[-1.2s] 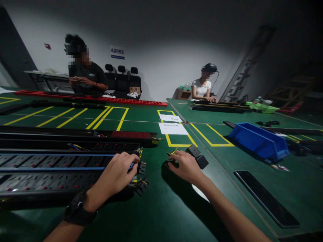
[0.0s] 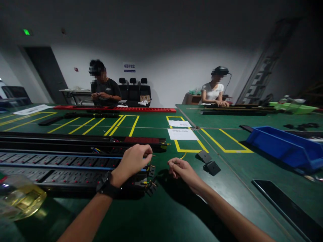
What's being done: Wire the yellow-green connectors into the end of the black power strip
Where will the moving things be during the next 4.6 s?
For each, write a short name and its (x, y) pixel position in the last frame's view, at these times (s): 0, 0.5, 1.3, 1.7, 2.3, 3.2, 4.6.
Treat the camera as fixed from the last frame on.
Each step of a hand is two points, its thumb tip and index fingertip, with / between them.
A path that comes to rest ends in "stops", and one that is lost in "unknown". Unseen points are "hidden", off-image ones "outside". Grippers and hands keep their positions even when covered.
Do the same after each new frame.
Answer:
black plastic end cap: (212, 168) (212, 168) (212, 168) (212, 168) (212, 168) hidden (170, 168)
left hand: (151, 156)/(151, 157) (145, 151)/(147, 151) (148, 150)/(148, 151) (147, 151)/(147, 152) (150, 151)/(154, 152) stops
right hand: (168, 163)/(168, 166) (167, 164)/(168, 167) (167, 167)/(167, 168) (166, 168)/(167, 169) (166, 169)/(166, 170) (191, 150)/(189, 152) (172, 170)/(174, 168)

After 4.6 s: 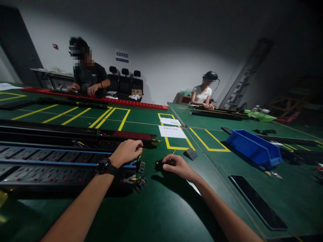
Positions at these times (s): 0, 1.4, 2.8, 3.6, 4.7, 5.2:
black plastic end cap: (160, 165) (147, 155) hidden (180, 167) stops
black plastic end cap: (191, 154) (191, 154) hidden (189, 152) (179, 143) (162, 155)
right hand: (162, 166)/(163, 165) (148, 159)/(145, 158) (182, 152)/(182, 155) (185, 151)/(191, 154) (178, 148)/(177, 140) (163, 157)/(162, 152)

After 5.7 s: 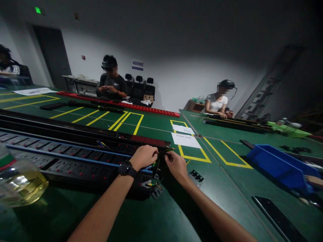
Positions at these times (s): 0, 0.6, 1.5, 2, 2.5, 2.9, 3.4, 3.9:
black plastic end cap: (165, 155) (162, 159) (162, 159) (186, 162) hidden hidden hidden hidden
short yellow-green wire: (188, 162) (188, 162) (188, 162) hidden hidden hidden (178, 157) (174, 148)
left hand: (156, 155)/(158, 155) (155, 155)/(157, 155) (153, 154)/(157, 155) (153, 153)/(156, 155) (194, 182)/(192, 181) outside outside outside
right hand: (167, 157)/(166, 155) (163, 164)/(158, 153) (166, 165)/(159, 154) (186, 167)/(180, 164) (178, 160)/(177, 161) (174, 161)/(172, 162) (176, 157)/(175, 158) (177, 151)/(175, 148)

